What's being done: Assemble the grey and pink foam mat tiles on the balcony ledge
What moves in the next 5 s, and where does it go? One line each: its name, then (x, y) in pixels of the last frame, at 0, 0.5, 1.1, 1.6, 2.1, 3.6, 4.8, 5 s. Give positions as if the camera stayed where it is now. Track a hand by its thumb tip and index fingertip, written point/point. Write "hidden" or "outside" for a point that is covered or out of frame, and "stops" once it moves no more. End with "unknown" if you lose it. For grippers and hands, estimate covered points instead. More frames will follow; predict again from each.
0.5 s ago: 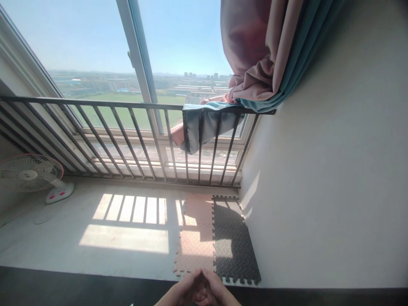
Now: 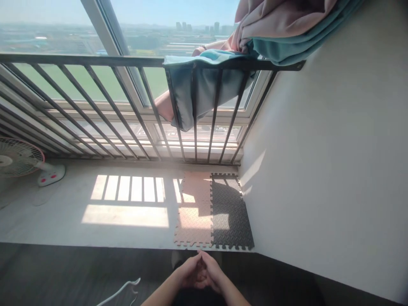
pink foam mat tile: (196, 187) (196, 187) (198, 191) (199, 185) (200, 183) (137, 199) (157, 195) (157, 195)
right hand: (199, 250)/(197, 254) (211, 208)/(214, 202) (212, 207)/(215, 201) (210, 208)/(215, 201) (210, 207)/(215, 200) (212, 205)/(218, 199) (216, 206)/(216, 199) (215, 206)/(217, 199)

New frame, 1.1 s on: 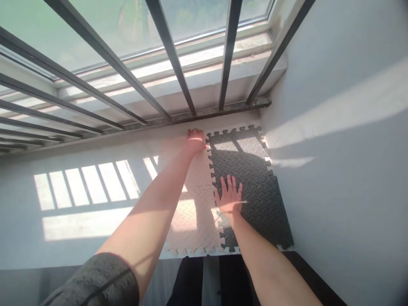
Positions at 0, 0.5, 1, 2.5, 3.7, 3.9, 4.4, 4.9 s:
pink foam mat tile: (190, 167) (187, 162) (184, 165) (99, 199) (88, 222) (88, 222) hidden hidden
pink foam mat tile: (193, 219) (193, 219) (193, 219) (193, 219) (195, 222) (180, 243) (98, 203) (97, 202)
left hand: (207, 146)/(203, 131) (204, 143)/(205, 138) (202, 145)/(204, 143) (66, 183)/(57, 183) (204, 208)/(202, 200) (177, 236)/(174, 231) (61, 197)/(56, 206) (79, 187)/(68, 187)

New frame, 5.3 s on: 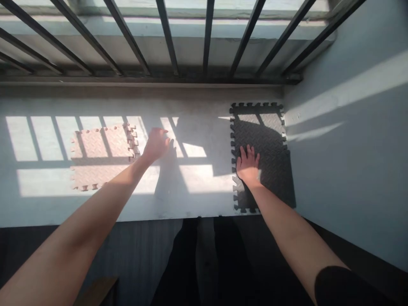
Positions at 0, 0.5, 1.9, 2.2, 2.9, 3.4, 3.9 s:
grey foam mat tile: (258, 127) (255, 125) (280, 99) (101, 110) (99, 143) (98, 156) (98, 156)
left hand: (167, 139)/(167, 132) (272, 148)/(278, 146) (298, 116)/(291, 115) (58, 57)/(25, 31) unknown
right hand: (238, 157)/(241, 147) (262, 175)/(267, 165) (262, 175)/(268, 165) (263, 174)/(271, 161) (262, 172)/(272, 165) (266, 175)/(274, 166) (275, 183)/(289, 182)

